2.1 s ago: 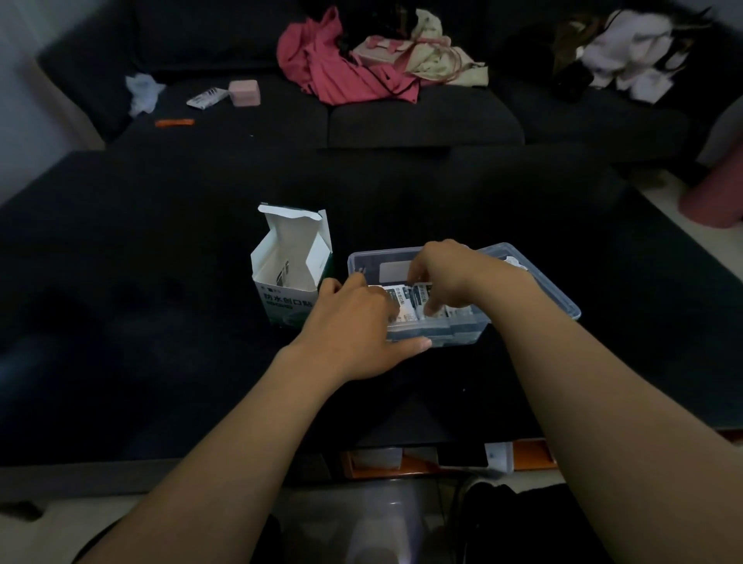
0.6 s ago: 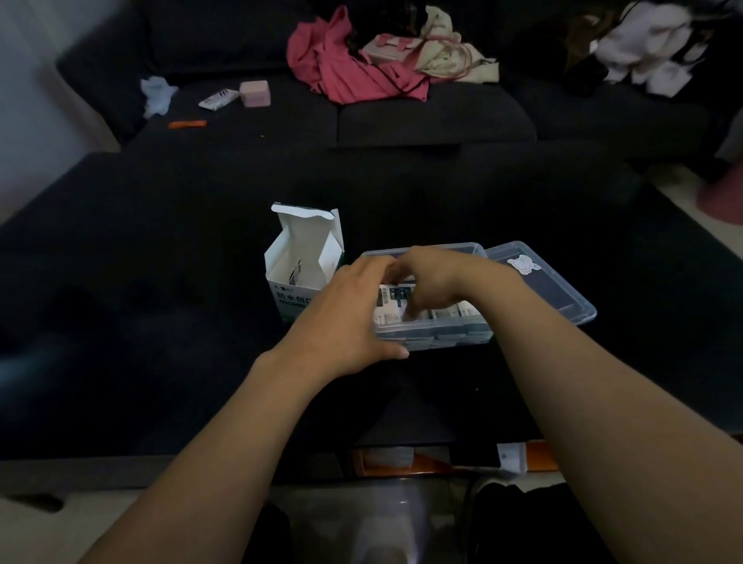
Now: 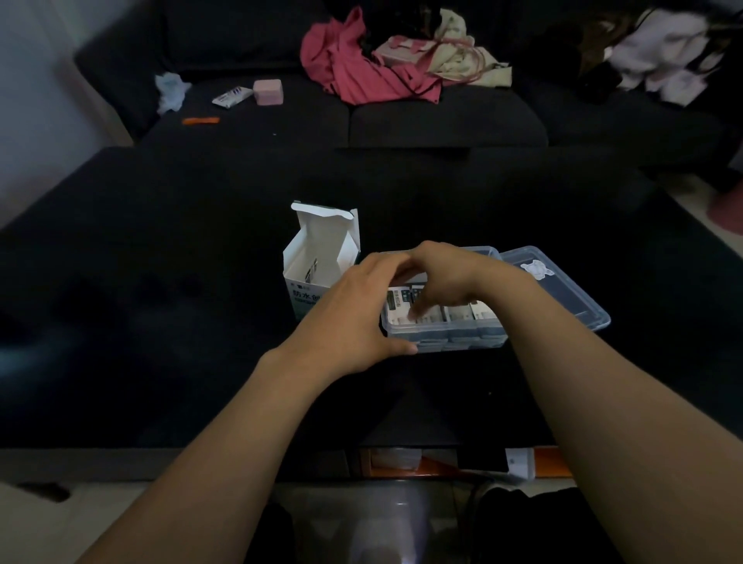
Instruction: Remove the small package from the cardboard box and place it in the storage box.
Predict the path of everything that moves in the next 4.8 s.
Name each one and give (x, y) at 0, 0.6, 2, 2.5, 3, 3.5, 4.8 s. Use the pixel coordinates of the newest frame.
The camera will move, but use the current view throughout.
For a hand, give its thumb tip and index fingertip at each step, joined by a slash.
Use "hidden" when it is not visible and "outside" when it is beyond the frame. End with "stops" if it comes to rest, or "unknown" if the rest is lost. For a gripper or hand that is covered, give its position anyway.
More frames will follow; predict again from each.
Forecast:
left hand: (424, 349)/(420, 250) (389, 244)/(373, 224) (317, 247)/(326, 277) (313, 243)/(320, 276) (312, 242)/(318, 275) (311, 242)/(314, 276) (314, 248)/(318, 280)
right hand: (409, 316)/(388, 276) (399, 284)/(386, 261) (332, 272)/(335, 266) (340, 265)/(344, 260) (345, 266)/(348, 268) (337, 282)/(340, 270) (340, 266)/(343, 260)

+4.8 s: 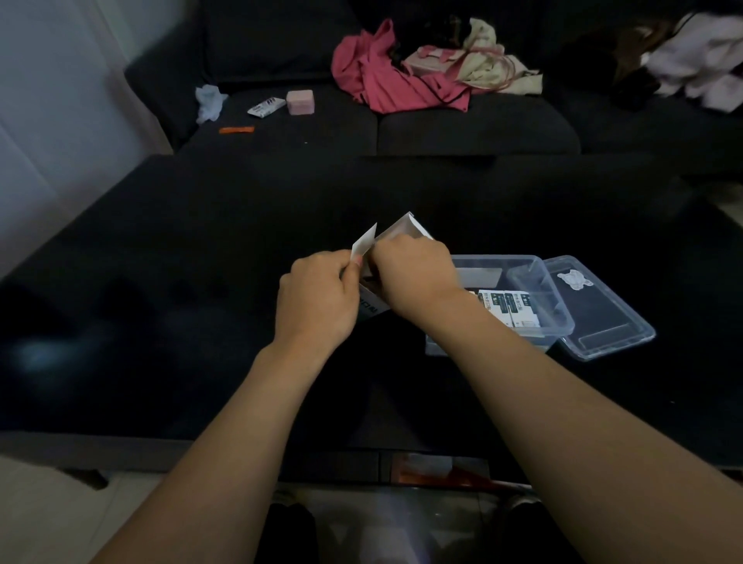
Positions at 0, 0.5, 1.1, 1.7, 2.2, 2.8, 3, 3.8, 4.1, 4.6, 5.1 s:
green and white cardboard box: (374, 270) (345, 271) (340, 265) (340, 265) (340, 265) (340, 265) (340, 265) (340, 270) (360, 236) (382, 256) (385, 252)
small stack of bandage packets: hidden (400, 239) (434, 270) (476, 257) (473, 301) (466, 301) (465, 303) hidden hidden hidden hidden
left hand: (357, 253)/(360, 285) (306, 241)/(299, 242) (418, 266)/(448, 273) (443, 243)/(462, 254) (471, 338)/(456, 325) (469, 343)/(454, 329) (469, 345)/(457, 327) (330, 252)/(324, 255) (310, 237)/(334, 243) (341, 236)/(357, 236) (348, 237)/(363, 248)
right hand: (378, 272)/(381, 266) (425, 238)/(420, 239) (456, 249)/(436, 238) (496, 226)/(480, 230) (471, 280)/(462, 286) (469, 295)/(456, 285) (466, 301)/(454, 284) (360, 250)/(338, 241) (373, 249)/(363, 243) (356, 281)/(343, 274) (369, 277)/(367, 281)

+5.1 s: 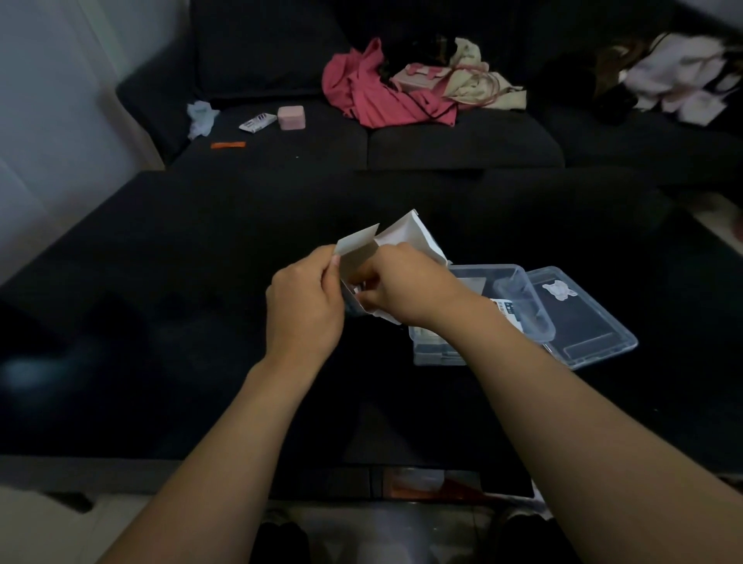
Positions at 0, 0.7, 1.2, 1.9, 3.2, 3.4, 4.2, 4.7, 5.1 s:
green and white cardboard box: (371, 267) (363, 265) (331, 279) (333, 278) (333, 278) (333, 278) (333, 278) (344, 252) (360, 255)
small stack of bandage packets: hidden (358, 283) (415, 255) (420, 281) (436, 308) (428, 311) (421, 316) stops
left hand: (335, 254)/(350, 263) (324, 257)/(338, 276) (292, 279)/(297, 284) (399, 280)/(428, 286) (433, 351)/(418, 285) (427, 344)/(419, 289) (309, 254)/(267, 250) (306, 251)/(316, 245) (354, 259)/(352, 243)
right hand: (356, 291)/(355, 295) (367, 280)/(367, 273) (444, 257)/(432, 243) (434, 259)/(418, 241) (428, 287)/(419, 286) (427, 305)/(409, 288) (408, 246)/(383, 225) (373, 296)/(323, 242) (356, 306)/(347, 283)

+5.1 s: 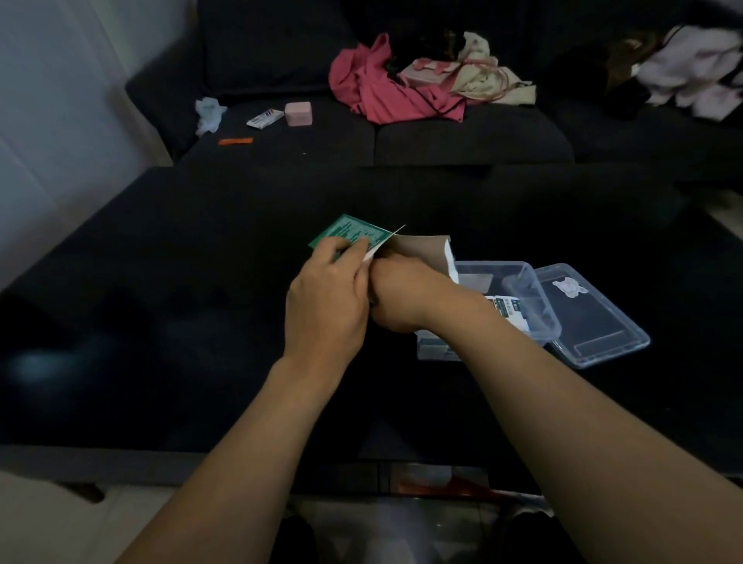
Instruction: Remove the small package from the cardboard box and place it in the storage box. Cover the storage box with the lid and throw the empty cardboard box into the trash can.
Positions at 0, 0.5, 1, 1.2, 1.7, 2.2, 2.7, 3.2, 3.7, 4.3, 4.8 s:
green and white cardboard box: (369, 250) (322, 267) (344, 270) stops
clear plastic lid with sticker: (589, 314) (589, 314) (589, 314) (589, 314) (589, 314) (589, 314) (589, 314) (631, 274) (494, 298) (489, 297) (483, 298)
single bandage packet: hidden (384, 227) (455, 285) (469, 269) (529, 305) (522, 311) (516, 312) (516, 312) hidden hidden hidden
left hand: (364, 254)/(361, 238) (287, 259)/(298, 280) (429, 256)/(426, 245) (448, 275)/(461, 271) (497, 336)/(478, 300) (513, 357)/(503, 316) (495, 304)/(482, 296) (414, 291)/(413, 273) (417, 293)/(421, 283) (419, 290)/(416, 285) (423, 301)/(421, 287)
right hand: (365, 302)/(356, 279) (407, 247)/(404, 246) (468, 296)/(451, 269) (482, 258)/(473, 247) (515, 286)/(512, 289) (518, 312)/(508, 288) (582, 259)/(591, 241) (573, 297)/(633, 268) (508, 340)/(471, 269) (515, 334)/(466, 265) (511, 340)/(468, 263)

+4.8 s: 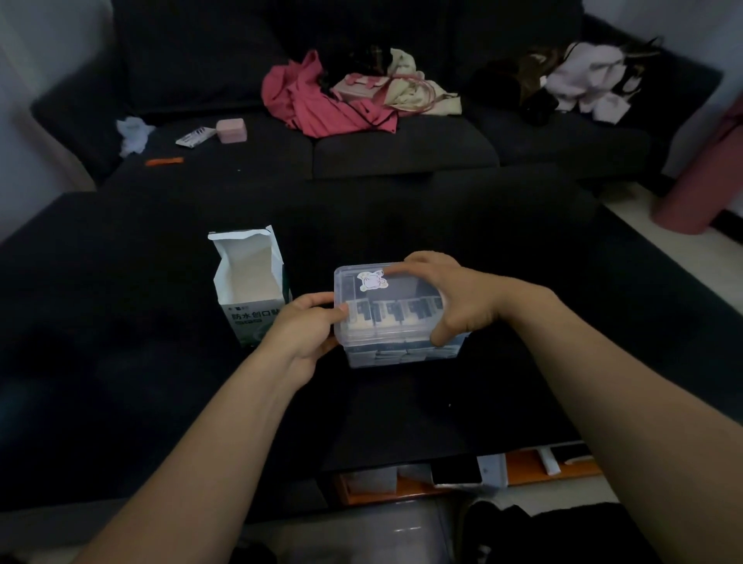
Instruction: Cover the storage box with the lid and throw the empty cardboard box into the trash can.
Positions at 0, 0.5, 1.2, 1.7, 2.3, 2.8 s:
green and white cardboard box: (252, 288) (252, 288) (252, 288) (252, 288) outside hidden
clear plastic lid with sticker: (398, 301) (401, 298) (399, 294) (371, 297) (371, 297) hidden
left hand: (347, 309)/(345, 296) (350, 307)/(348, 313) (335, 293)/(336, 313) (283, 264)/(289, 273) outside unknown
right hand: (431, 339)/(388, 269) (431, 271)/(459, 298) (458, 285)/(463, 293) (345, 245)/(350, 228) outside outside

